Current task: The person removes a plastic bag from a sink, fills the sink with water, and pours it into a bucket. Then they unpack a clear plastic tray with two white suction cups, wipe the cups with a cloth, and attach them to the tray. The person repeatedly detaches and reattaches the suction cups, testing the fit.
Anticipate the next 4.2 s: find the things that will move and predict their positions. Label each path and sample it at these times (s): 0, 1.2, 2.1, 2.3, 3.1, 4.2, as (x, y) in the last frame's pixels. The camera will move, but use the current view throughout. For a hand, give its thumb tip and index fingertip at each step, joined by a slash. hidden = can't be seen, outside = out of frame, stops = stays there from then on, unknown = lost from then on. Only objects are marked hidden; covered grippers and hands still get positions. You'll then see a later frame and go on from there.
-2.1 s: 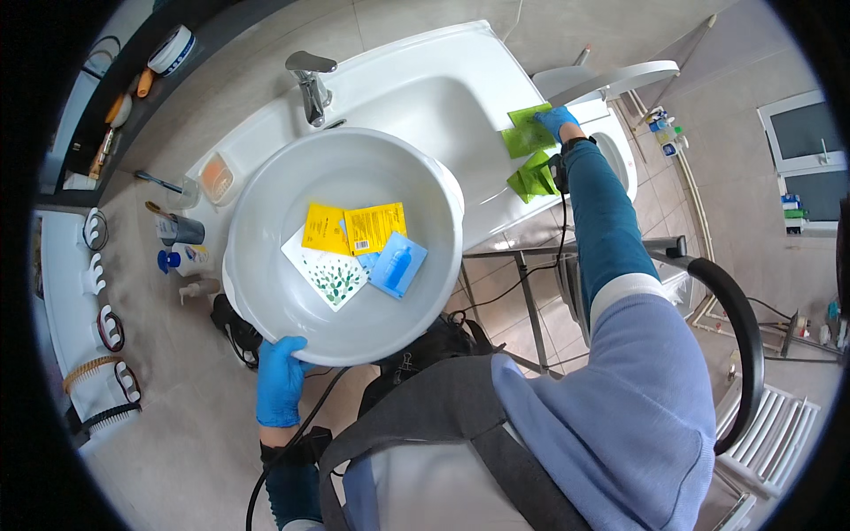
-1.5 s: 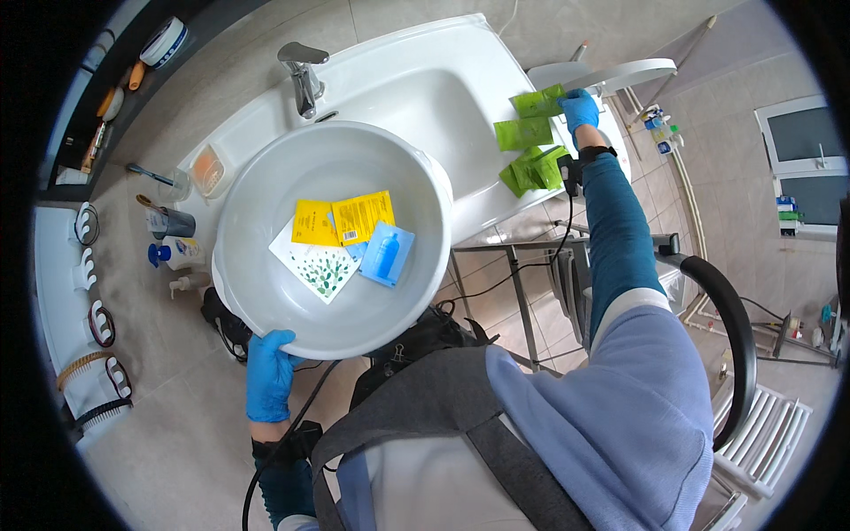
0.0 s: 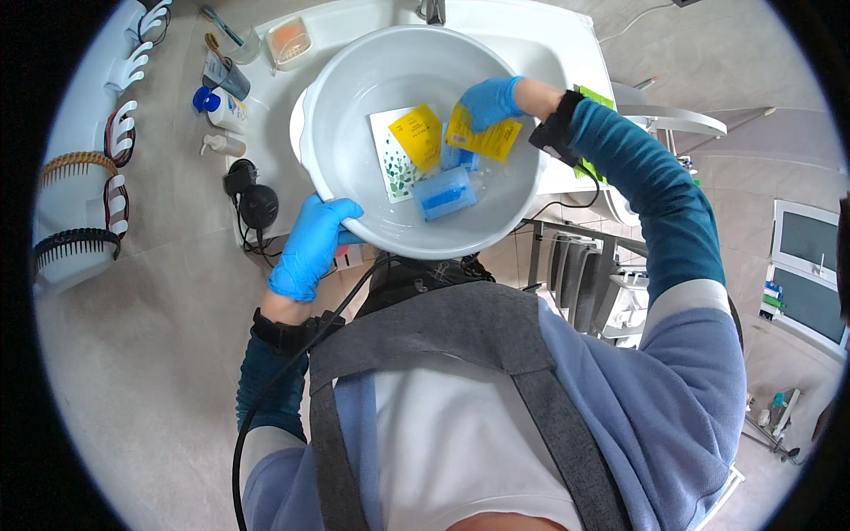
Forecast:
yellow and blue sachet pair: (481, 134) (482, 117) (613, 98) (605, 108) (602, 120) (602, 120)
bunch of blue, yellow and leaf-print sachets: (418, 162) (418, 162) (418, 162) (418, 162) (421, 133) (422, 129)
right hand: (475, 131)/(463, 118) (501, 122)/(489, 110) (627, 103)/(627, 98) (614, 115)/(611, 114) (441, 133)/(436, 110) (437, 117)/(435, 104)

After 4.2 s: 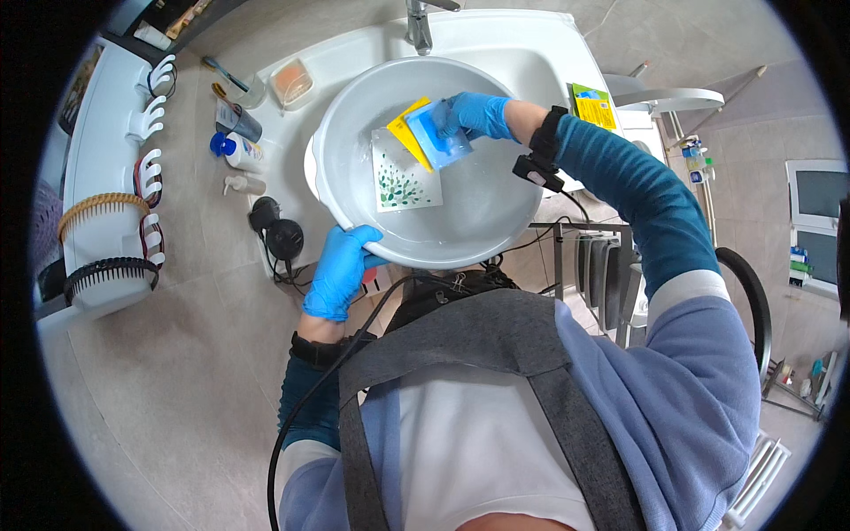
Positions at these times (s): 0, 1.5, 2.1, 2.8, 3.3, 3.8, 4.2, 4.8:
light gray plastic basin: (425, 163) (421, 163) (420, 162) (423, 160) (424, 160) (422, 160) (388, 153) (352, 146)
bunch of blue, yellow and leaf-print sachets: (420, 149) (473, 144) (612, 111) (602, 111) (609, 118) stops
left hand: (375, 231)/(381, 221) (357, 228)/(363, 216) (352, 228)/(358, 214) (354, 226)/(358, 212) (355, 228)/(358, 213) (351, 225)/(355, 210) (310, 206)/(312, 198) (274, 126)/(271, 133)
right hand: (435, 136)/(432, 124) (488, 158)/(486, 148) (622, 119)/(617, 112) (611, 118)/(608, 112) (612, 136)/(608, 131) (620, 160)/(615, 156) (488, 164)/(488, 151) (431, 189)/(428, 183)

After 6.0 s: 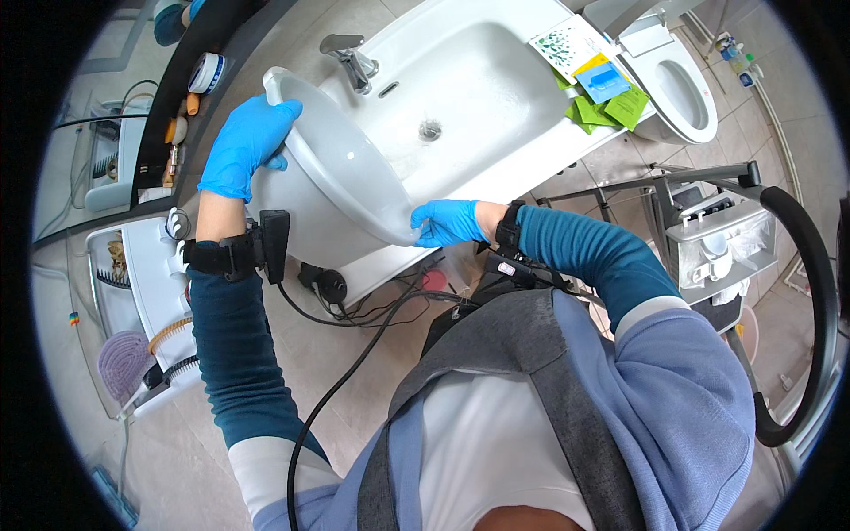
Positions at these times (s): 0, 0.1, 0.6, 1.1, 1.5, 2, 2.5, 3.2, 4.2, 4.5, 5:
light gray plastic basin: (332, 175) (330, 176) (335, 177) (364, 156) (363, 153) (390, 169) (438, 127) (422, 119) (402, 158) (357, 179) (326, 194)
left hand: (293, 104)/(287, 110) (291, 105)/(285, 110) (264, 199)/(271, 196) (316, 211)/(325, 208) (323, 205)/(332, 202) (325, 215)/(337, 213) (383, 191)/(392, 188) (381, 176)/(387, 171) (346, 221)/(353, 216) (311, 242)/(312, 232) (286, 255)/(284, 248)
right hand: (412, 222)/(407, 229) (410, 220)/(404, 226) (437, 176)/(440, 183) (336, 46)/(332, 45) (357, 50)/(354, 46) (446, 87)/(456, 86) (475, 32)/(478, 31) (499, 77)/(496, 62) (484, 102)/(486, 101) (427, 100)/(419, 77) (376, 50)/(352, 37)

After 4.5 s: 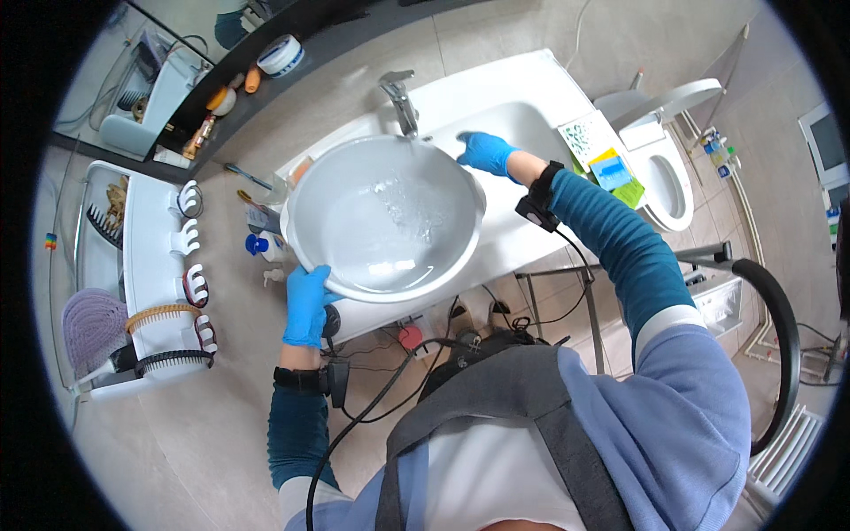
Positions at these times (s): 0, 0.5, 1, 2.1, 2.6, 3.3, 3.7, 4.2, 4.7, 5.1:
light gray plastic basin: (384, 218) (352, 224) (347, 211) (346, 185) (368, 154) (500, 155) (636, 270) (669, 360) (640, 478) (627, 506)
left hand: (325, 267)/(324, 258) (298, 273)/(294, 266) (289, 262)/(263, 241) (273, 266)/(246, 245) (280, 223)/(255, 201) (390, 202)/(392, 184) (528, 235)/(535, 212) (602, 311)/(617, 280) (635, 420)/(654, 404) (652, 466)/(662, 457)
right hand: (462, 160)/(456, 137) (428, 101)/(408, 81) (459, 228)/(454, 222) (475, 219)/(467, 215) (517, 229)/(506, 218) (557, 264)/(566, 231) (620, 389)/(624, 371) (622, 469)/(631, 455) (631, 525)/(634, 512) outside

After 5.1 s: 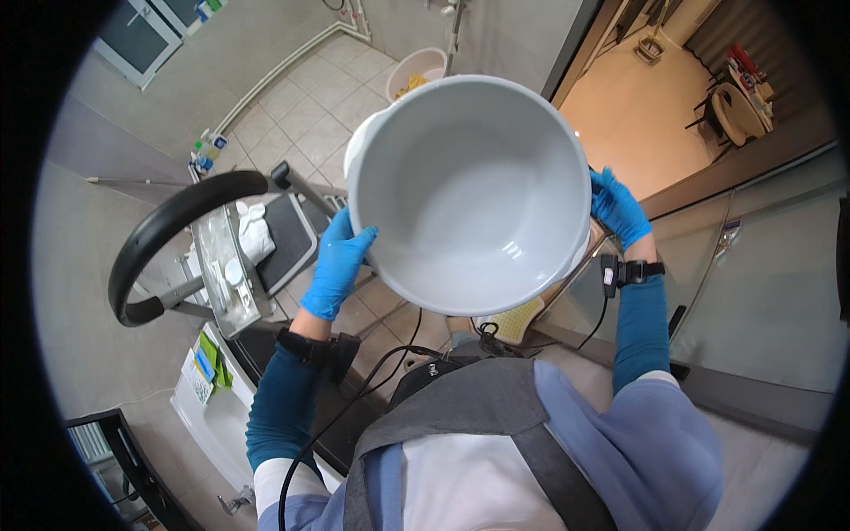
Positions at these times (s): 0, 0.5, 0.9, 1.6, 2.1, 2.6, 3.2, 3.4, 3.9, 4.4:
light gray plastic basin: (470, 194) (540, 175) (563, 163) (477, 86) (404, 70) (342, 59) (343, 59) (357, 58) (395, 73) (405, 70)
left hand: (374, 227)/(368, 207) (442, 154)/(417, 142) (376, 146)/(365, 143) (323, 145)/(315, 152) (287, 164)/(282, 171) (252, 166)/(250, 173) (247, 139)/(244, 149) (262, 130)/(260, 140) (270, 122)/(269, 135) (275, 121)/(273, 135)
right hand: (602, 166)/(580, 168) (614, 200)/(608, 196) (616, 184)/(614, 184) (521, 80)/(527, 85) (440, 62)/(447, 68) (370, 59)/(375, 64) (367, 67)/(369, 68) (376, 65)/(377, 64) (413, 70)/(417, 70) (421, 53)/(424, 60)

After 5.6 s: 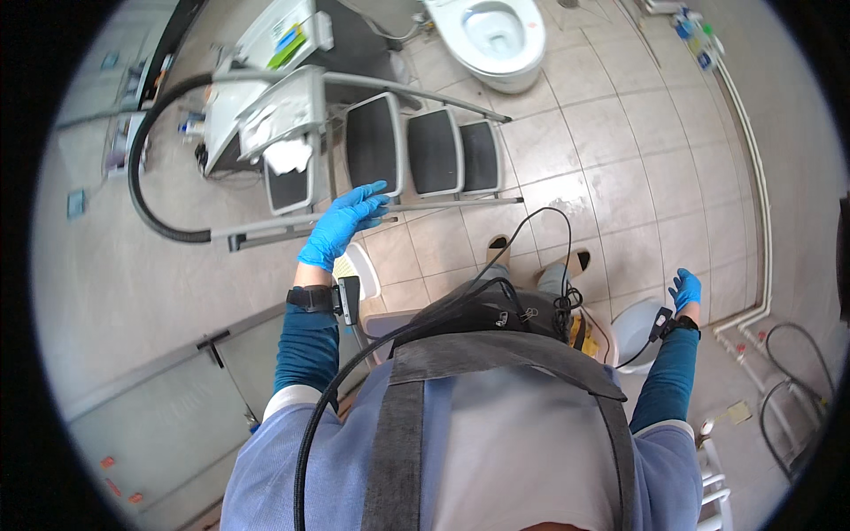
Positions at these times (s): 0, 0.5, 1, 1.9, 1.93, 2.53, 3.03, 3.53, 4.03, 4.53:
long plastic tray with white fittings: (282, 113) (282, 113) (258, 127) (341, 102) (348, 106) (474, 182) (483, 198) (456, 196) (460, 206) (461, 211)
crumpled white cloth: (287, 155) (287, 155) (287, 155) (287, 155) (287, 155) (302, 190) (293, 97) (284, 168) (285, 207) (347, 188)
left hand: (375, 199)/(383, 185) (301, 253)/(309, 236) (296, 323)/(300, 310) (261, 196)/(256, 169) (266, 191)/(261, 162) (297, 182)/(302, 175) (293, 108)/(297, 93) (277, 181)/(285, 176) (285, 196)/(300, 203) (352, 182)/(371, 187)
right hand: (679, 268)/(678, 265) (449, 112)/(458, 103) (324, 93)/(330, 100) (463, 116)/(461, 119) (469, 128)/(467, 130) (534, 290)/(535, 278) (531, 299)/(532, 288) (492, 310)/(488, 310) (465, 324)/(474, 315) (461, 328)/(474, 317)

